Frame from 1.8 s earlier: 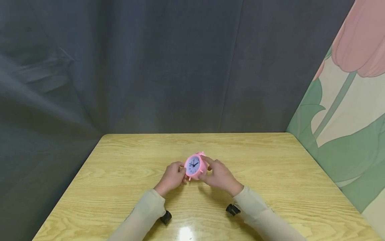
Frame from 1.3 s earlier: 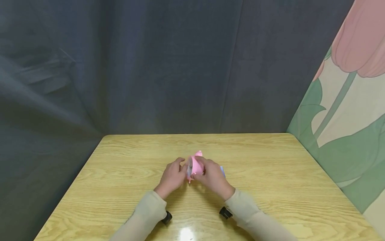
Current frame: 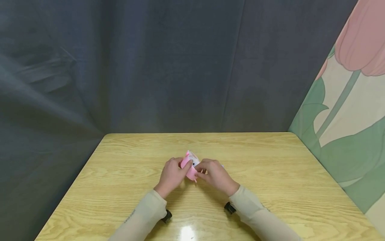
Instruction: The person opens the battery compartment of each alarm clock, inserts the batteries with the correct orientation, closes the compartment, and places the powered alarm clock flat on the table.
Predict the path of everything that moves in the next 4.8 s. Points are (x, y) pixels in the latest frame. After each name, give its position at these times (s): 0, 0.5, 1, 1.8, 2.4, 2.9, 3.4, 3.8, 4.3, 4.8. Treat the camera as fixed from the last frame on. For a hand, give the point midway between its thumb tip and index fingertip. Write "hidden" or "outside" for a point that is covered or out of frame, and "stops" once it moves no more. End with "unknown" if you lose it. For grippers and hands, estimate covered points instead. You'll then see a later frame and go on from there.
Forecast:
left hand: (194, 165) (188, 170) (189, 173) stops
right hand: (199, 174) (194, 180) (199, 174) (198, 176) (197, 177) (197, 177) (197, 177) (198, 176) (200, 173) (204, 174)

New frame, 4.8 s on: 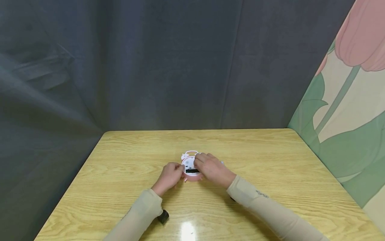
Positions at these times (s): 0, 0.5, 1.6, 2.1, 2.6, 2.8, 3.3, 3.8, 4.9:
white battery cover: (192, 167) (205, 161) (227, 157) (232, 161) (232, 161) (232, 162) (232, 161) hidden hidden
right hand: (203, 170) (213, 161) (235, 156) (240, 159) (241, 162) (241, 163) (239, 162) (225, 160) (222, 162)

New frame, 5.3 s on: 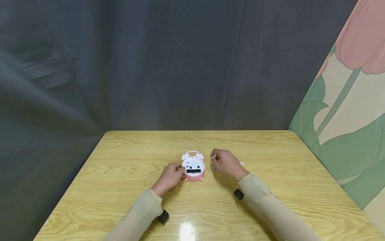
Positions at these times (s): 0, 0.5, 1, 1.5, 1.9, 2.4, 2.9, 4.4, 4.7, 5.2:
blue battery: (215, 165) (209, 164) (201, 165) (196, 167) (194, 168) (194, 169) (195, 170) hidden hidden hidden
right hand: (216, 159) (209, 159) (201, 160) (196, 164) (195, 167) (193, 171) (194, 168) (200, 163) stops

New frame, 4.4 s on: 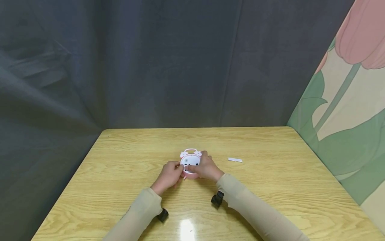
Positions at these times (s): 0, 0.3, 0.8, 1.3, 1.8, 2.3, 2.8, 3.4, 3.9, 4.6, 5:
white battery cover: (235, 160) (235, 160) (235, 160) (235, 160) (235, 160) (235, 160) (235, 160) (231, 159) (228, 155) (201, 165) (194, 168)
right hand: (199, 161) (198, 161) (199, 161) (200, 161) (202, 161) (210, 152) (236, 159) (239, 162) (234, 157) (206, 168) (202, 171)

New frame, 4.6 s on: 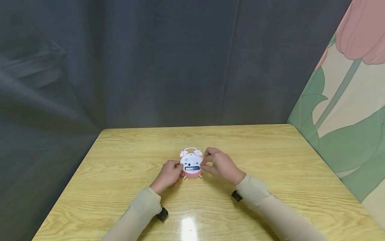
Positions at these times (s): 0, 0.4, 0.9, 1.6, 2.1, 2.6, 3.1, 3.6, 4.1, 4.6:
white battery cover: (199, 165) (192, 168) (192, 167) (190, 167) (192, 168) (194, 169) (194, 169) (194, 169) (193, 170) (193, 166)
right hand: (206, 167) (201, 170) (200, 170) (199, 169) (198, 169) (204, 159) (204, 161) (204, 162) (204, 165) (204, 160)

